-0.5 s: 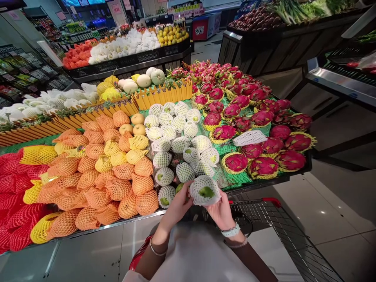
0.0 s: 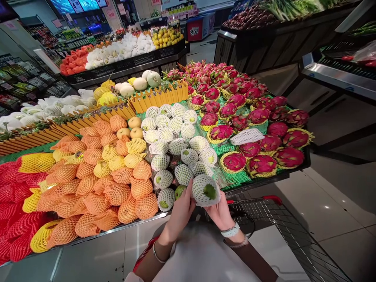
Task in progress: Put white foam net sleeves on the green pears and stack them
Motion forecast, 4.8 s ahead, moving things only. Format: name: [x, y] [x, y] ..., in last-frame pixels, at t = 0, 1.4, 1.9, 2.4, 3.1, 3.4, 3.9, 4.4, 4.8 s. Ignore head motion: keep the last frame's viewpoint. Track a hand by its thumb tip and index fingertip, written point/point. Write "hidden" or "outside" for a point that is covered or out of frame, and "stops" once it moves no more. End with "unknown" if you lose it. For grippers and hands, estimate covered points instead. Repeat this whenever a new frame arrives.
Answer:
green fruit in white foam net: [206, 190] [201, 190] [196, 186] [203, 188] [189, 189] [200, 196] [198, 199] stops
left hand: [193, 200]/[192, 179] [195, 192]/[190, 173] [183, 181]/[187, 175] [203, 201]/[193, 175] [171, 190]/[187, 180] [184, 191]/[196, 189] [186, 191]/[192, 187] stops
right hand: [214, 186]/[208, 184] [211, 189]/[206, 180] [204, 193]/[205, 179] [213, 188]/[215, 179] [192, 213]/[199, 179] [201, 207]/[202, 191] [195, 207]/[194, 197] [208, 197]/[208, 201] [200, 197]/[195, 189]

